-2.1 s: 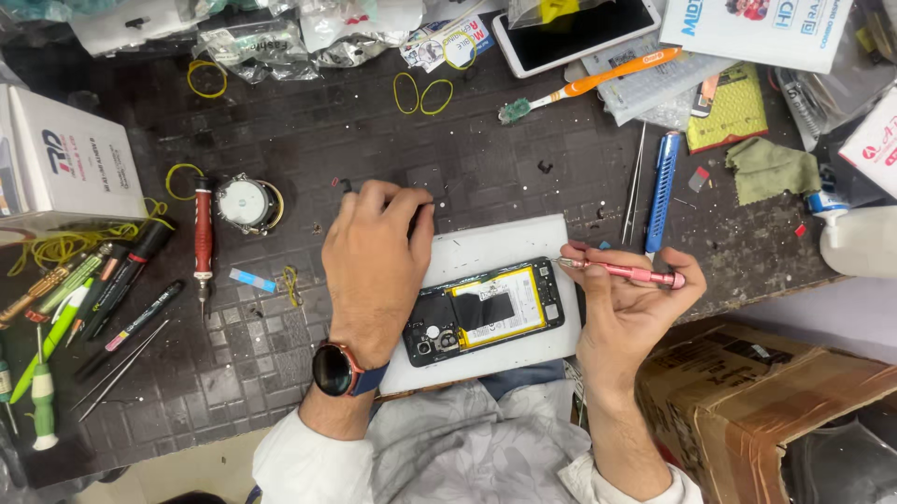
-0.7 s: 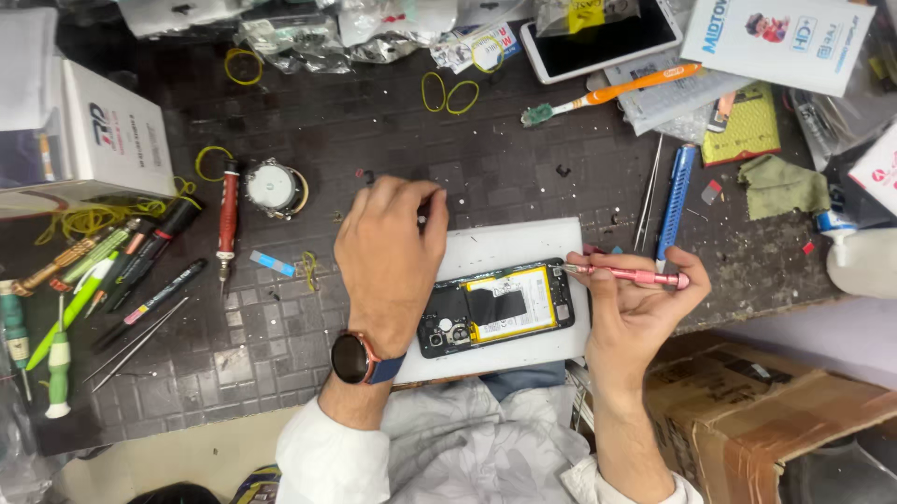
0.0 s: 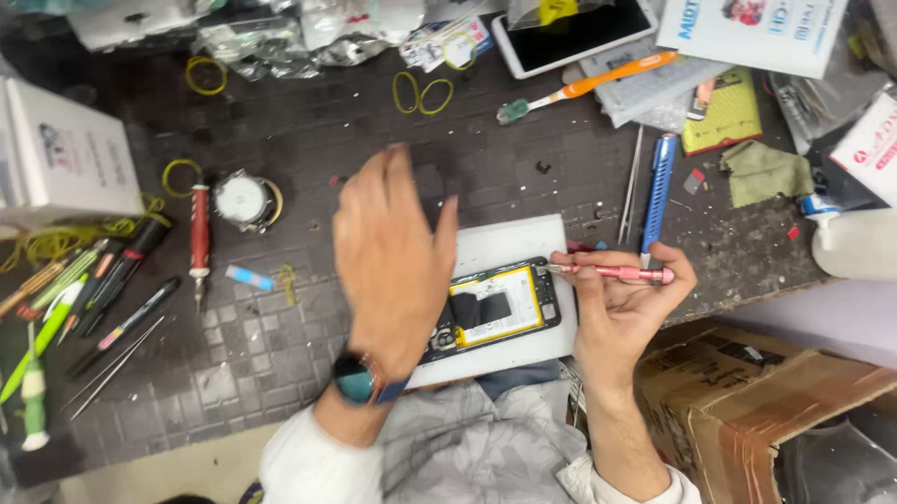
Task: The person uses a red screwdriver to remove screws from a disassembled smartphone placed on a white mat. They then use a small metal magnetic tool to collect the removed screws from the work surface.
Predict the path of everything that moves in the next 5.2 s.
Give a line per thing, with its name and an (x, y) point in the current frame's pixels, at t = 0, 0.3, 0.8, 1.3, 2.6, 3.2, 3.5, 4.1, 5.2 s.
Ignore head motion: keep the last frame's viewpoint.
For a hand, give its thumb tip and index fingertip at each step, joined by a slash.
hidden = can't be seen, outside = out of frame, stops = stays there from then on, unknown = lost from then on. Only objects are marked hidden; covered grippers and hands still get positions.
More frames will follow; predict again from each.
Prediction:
pink-red metal precision screwdriver: (617, 272) (615, 269) (615, 273) (613, 274) (636, 276) (561, 377) (553, 374) (554, 341) (356, 219)
round metal speaker magnet: (247, 202) (247, 202) (247, 202) (247, 202) (396, 310) (463, 341) (461, 342) (458, 342) (374, 346)
left hand: (452, 204)/(403, 157) (485, 231)/(409, 170) (489, 204)/(439, 149) (413, 204)/(364, 167) (423, 312)/(353, 300) (495, 356)/(425, 333) (492, 359)/(429, 342) (482, 360)/(433, 361) (412, 350)/(338, 358)
right hand: (588, 264)/(650, 244) (583, 263)/(646, 242) (584, 266)/(643, 246) (591, 264)/(648, 244) (626, 273)/(675, 241) (496, 361)/(515, 325) (489, 359)/(503, 329) (499, 347)/(506, 330) (354, 225)/(370, 213)

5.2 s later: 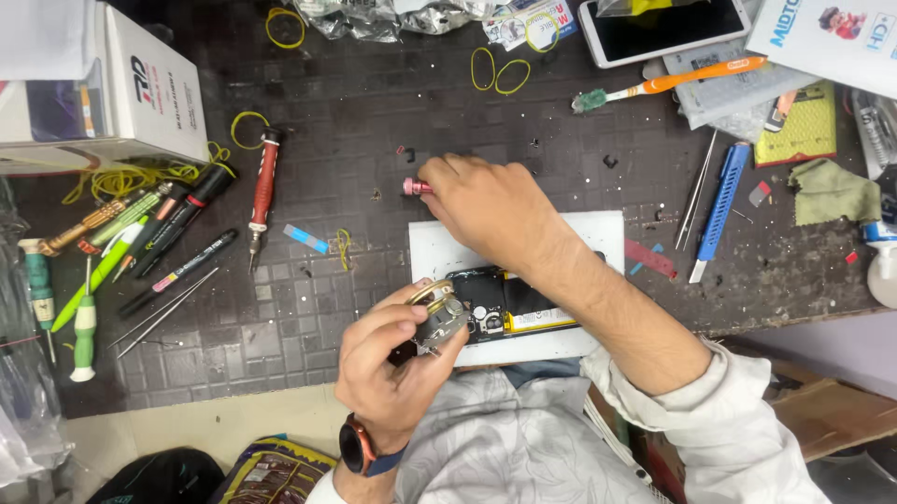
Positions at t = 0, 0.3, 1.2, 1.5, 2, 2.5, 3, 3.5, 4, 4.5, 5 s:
pink-red metal precision screwdriver: (423, 188) (481, 243) (465, 339) (471, 199) (485, 242) (476, 320) (477, 324) (469, 319) (489, 231) (447, 158) (497, 145)
round metal speaker magnet: (437, 315) (439, 313) (438, 310) (425, 316) (431, 322) (438, 313) (446, 316) (445, 317) (434, 314) (412, 312) (405, 314)
left hand: (469, 324)/(404, 322) (469, 321)/(404, 317) (464, 322)/(413, 314) (453, 316)/(387, 310) (466, 324)/(391, 324) (470, 320)/(414, 316) (470, 327)/(423, 317) (475, 326)/(425, 319) (458, 321)/(400, 311) (444, 312)/(375, 307) (443, 318)/(363, 299)
right hand: (421, 193)/(438, 183) (460, 246)/(461, 235) (461, 336)/(478, 311) (465, 205)/(491, 206) (462, 261)/(470, 240) (470, 330)/(471, 306) (477, 335)/(486, 312) (469, 330)/(481, 306) (491, 256)/(494, 244) (435, 174)/(442, 158) (476, 153)/(485, 141)

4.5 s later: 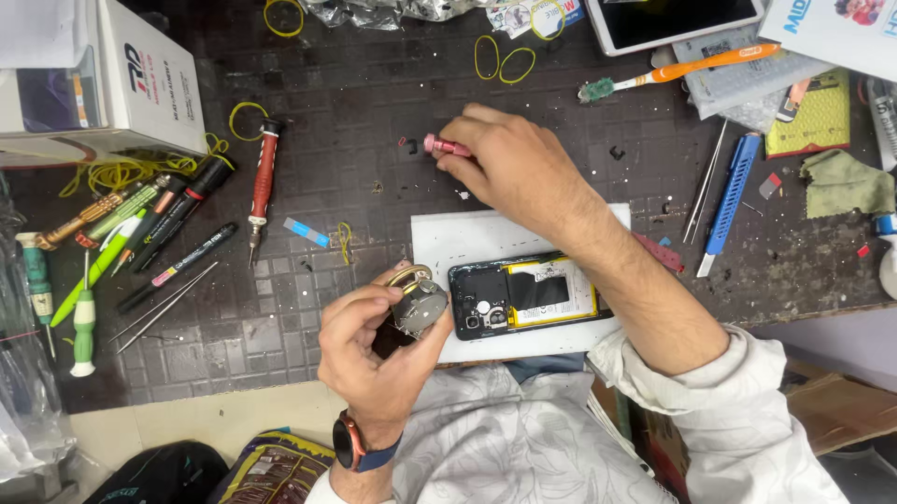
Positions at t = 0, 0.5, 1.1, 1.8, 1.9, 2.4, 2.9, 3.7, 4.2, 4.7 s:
pink-red metal precision screwdriver: (451, 147) (502, 133) (492, 307) (486, 297) (491, 245) (451, 151) (437, 157) (495, 299) (528, 315) (529, 331)
round metal speaker magnet: (416, 302) (409, 304) (442, 309) (451, 318) (441, 317) (422, 320) (424, 319) (442, 296) (452, 289) (444, 297)
left hand: (448, 303)/(379, 297) (447, 308)/(366, 288) (471, 310)/(413, 306) (472, 324)/(424, 312) (467, 320)/(410, 304) (452, 315)/(394, 291) (459, 320)/(405, 291) (478, 315)/(434, 250) (447, 300)/(444, 249) (411, 301)/(456, 256)
right hand: (439, 163)/(446, 147) (482, 141)/(490, 129) (478, 316)/(480, 291) (486, 314)/(488, 295) (480, 253)/(489, 242) (447, 163)/(453, 147) (451, 164)/(461, 149) (488, 309)/(482, 285) (479, 358)/(497, 269) (468, 349)/(503, 276)

